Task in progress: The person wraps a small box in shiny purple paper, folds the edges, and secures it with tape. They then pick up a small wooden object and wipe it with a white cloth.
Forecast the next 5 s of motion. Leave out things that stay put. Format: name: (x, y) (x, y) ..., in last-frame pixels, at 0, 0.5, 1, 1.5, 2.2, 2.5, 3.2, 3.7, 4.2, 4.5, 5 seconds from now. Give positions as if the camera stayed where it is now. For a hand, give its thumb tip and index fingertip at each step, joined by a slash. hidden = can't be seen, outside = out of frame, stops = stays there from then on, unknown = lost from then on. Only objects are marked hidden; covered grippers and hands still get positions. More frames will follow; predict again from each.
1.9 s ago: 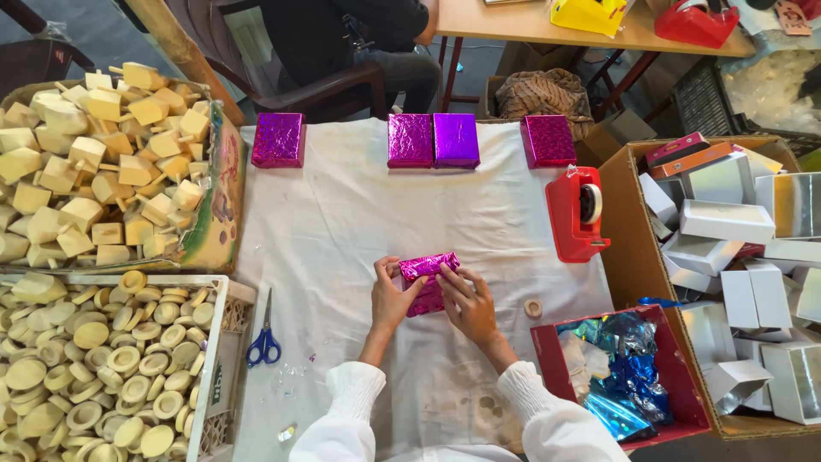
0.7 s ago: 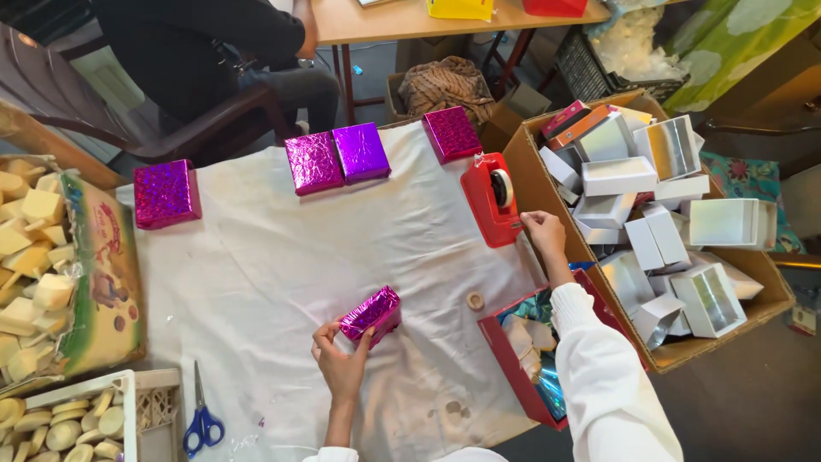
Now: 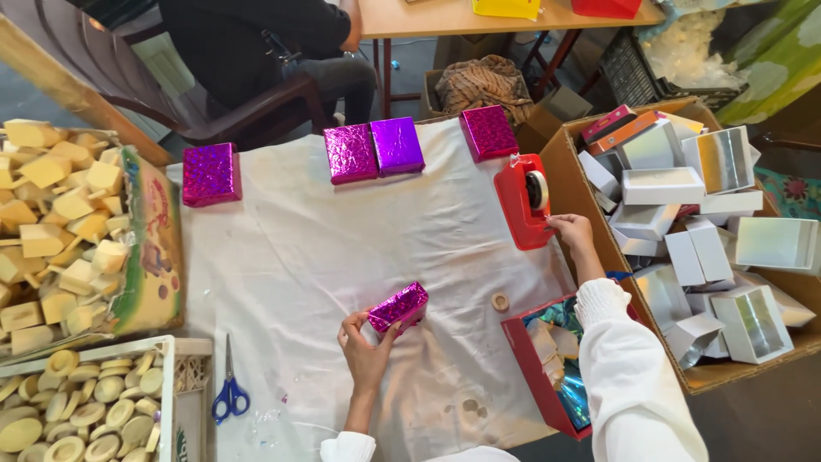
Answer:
left hand: (398, 324)/(367, 314) (396, 322)/(364, 312) (394, 323)/(361, 314) (389, 319)/(355, 312) (389, 321)/(355, 312) (389, 321)/(355, 312) (390, 323)/(356, 314) (389, 321)/(356, 313) (400, 326)/(387, 303) (409, 371)/(400, 342) (386, 343)/(371, 319)
right hand: (549, 218)/(550, 219) (553, 223)/(567, 219) (552, 237)/(564, 239) (515, 258)/(528, 257) (402, 316)/(416, 312) (399, 314)/(412, 311) (399, 318)/(411, 316) (424, 318)/(436, 327) (457, 345)/(469, 352) (453, 350)/(465, 356) (412, 351)/(409, 327)

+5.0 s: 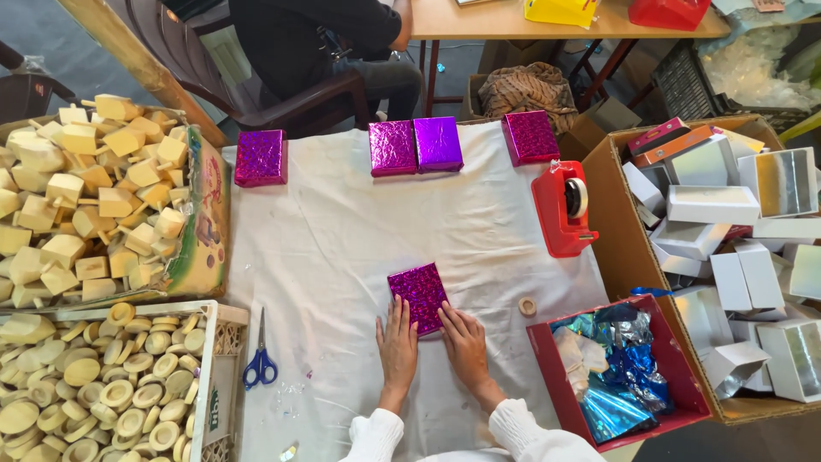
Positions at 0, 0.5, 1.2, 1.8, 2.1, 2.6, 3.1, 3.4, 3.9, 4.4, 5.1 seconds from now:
magenta foil-wrapped box: (418, 299) (419, 301) (414, 303) (420, 308) (435, 298) (449, 251) (350, 203) (338, 191) stops
left hand: (417, 323)/(404, 299) (414, 322)/(406, 299) (392, 331)/(391, 328) (400, 328)/(390, 320) (404, 327)/(385, 320) (409, 344)/(388, 319) (412, 351)/(395, 329) (415, 351)/(400, 328) (418, 352)/(403, 330) (416, 349)/(401, 326) (412, 347)/(398, 324)
right hand: (441, 332)/(440, 310) (443, 330)/(439, 307) (450, 318)/(449, 314) (448, 328)/(446, 331) (462, 323)/(462, 321) (477, 277)/(478, 275) (372, 220)/(374, 220) (357, 210)/(365, 211) (385, 177)/(385, 151) (409, 182)/(398, 163) (427, 178)/(443, 159)

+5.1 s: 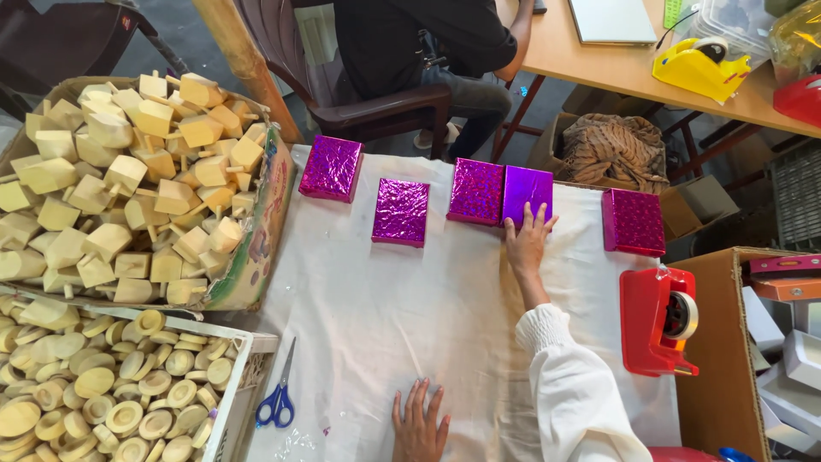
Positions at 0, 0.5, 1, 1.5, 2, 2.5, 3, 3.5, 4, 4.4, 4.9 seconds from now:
magenta foil-wrapped box: (402, 212) (402, 212) (401, 213) (412, 188) (429, 183) (421, 194) stops
magenta foil-wrapped box: (476, 191) (474, 189) (544, 331) stops
left hand: (448, 416)/(438, 386) (446, 414)/(436, 385) (447, 419)/(438, 392) (450, 421)/(441, 394) (450, 421)/(440, 394) (445, 417)/(436, 389) (445, 415)/(439, 389) (453, 420)/(445, 392) outside outside outside
right hand: (504, 219)/(528, 201) (459, 228)/(469, 200) (390, 264)/(384, 232) (406, 221)/(404, 191) (418, 212)/(419, 183) (565, 224)/(600, 207) (574, 235)/(601, 216) (520, 315)/(531, 291) outside/(502, 451) outside/(483, 429) outside

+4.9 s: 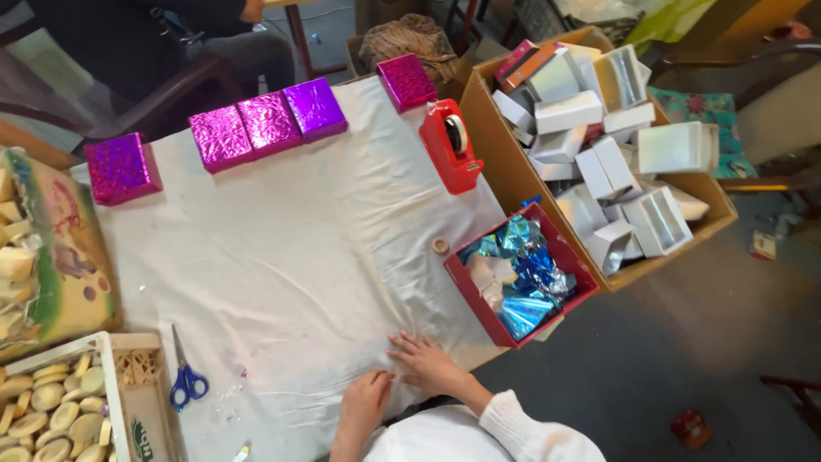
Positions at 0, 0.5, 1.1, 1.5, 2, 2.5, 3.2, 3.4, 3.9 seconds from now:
white cloth: (491, 276) (482, 287) (457, 265) (328, 372) (318, 354) (309, 342) (306, 342) (325, 323) (343, 330)
left hand: (389, 386)/(391, 377) (375, 398)/(375, 386) (327, 383)/(327, 374) (305, 355)/(327, 334) (331, 347)/(325, 329) (307, 331)/(295, 314) (313, 324)/(312, 320) (356, 354)/(349, 338) (66, 297)/(65, 297)
right hand: (408, 385)/(387, 352) (480, 274)/(487, 268) (468, 262)/(479, 259) (354, 349)/(345, 335) (348, 335)/(350, 310) (362, 303)/(358, 311) (359, 303)/(350, 305) (348, 309)/(343, 295) (365, 308)/(358, 309)

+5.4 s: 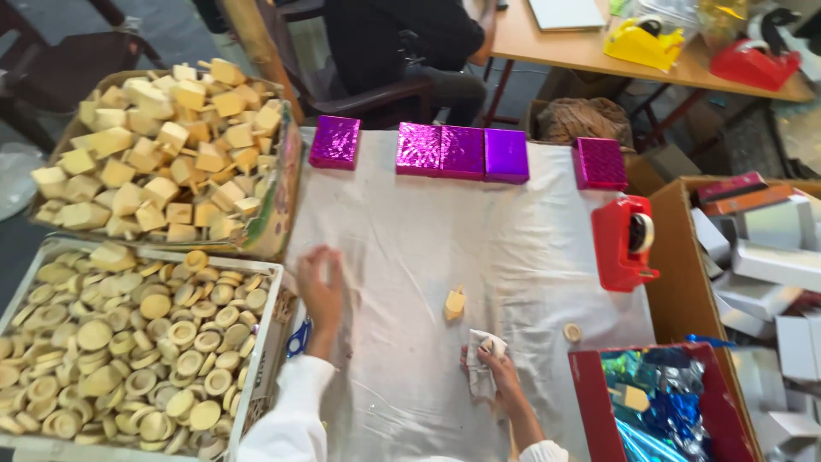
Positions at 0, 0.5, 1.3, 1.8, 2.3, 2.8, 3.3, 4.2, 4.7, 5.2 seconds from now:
white cloth: (482, 361) (484, 366) (481, 362) (489, 364) (495, 317) (485, 309) (464, 311) (460, 311) (460, 318) (459, 328)
wooden spinning top: hidden hidden (246, 178) (437, 308) (442, 314) (458, 316) hidden hidden hidden (457, 313)
left hand: (338, 257)/(329, 251) (241, 204)/(212, 190) (261, 183)/(228, 166) (438, 320)/(425, 305) (435, 331)/(434, 329) (459, 333)/(456, 335) (462, 330)/(463, 328) (459, 334)/(460, 331) (456, 340)/(459, 337) (455, 343)/(458, 335)
right hand: (480, 350)/(473, 343) (481, 353)/(473, 347) (480, 349)/(472, 343) (485, 350)/(476, 344) (483, 321)/(484, 321) (477, 318)/(484, 306) (467, 324)/(467, 312) (460, 317)/(459, 306) (465, 334)/(455, 313) (462, 351)/(454, 325)

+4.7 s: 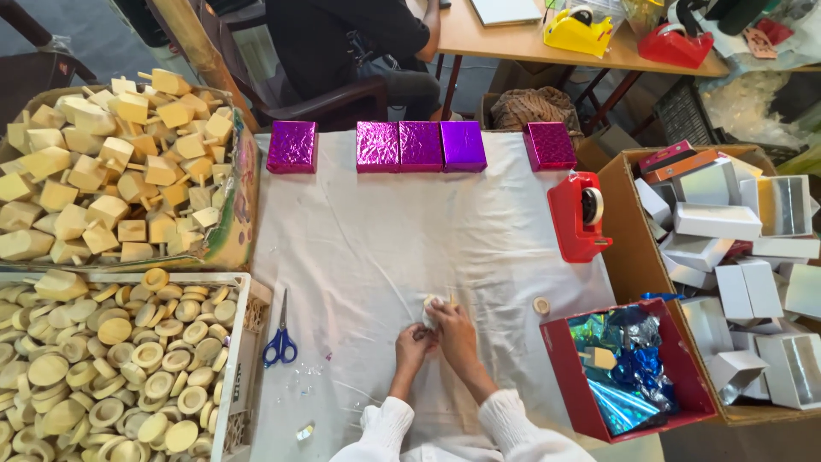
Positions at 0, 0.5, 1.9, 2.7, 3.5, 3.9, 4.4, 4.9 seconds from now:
right hand: (440, 326)/(428, 306) (439, 343)/(429, 318) (432, 312)/(425, 301) (431, 324)/(424, 302) (431, 334)/(423, 315) (431, 321)/(426, 300) stops

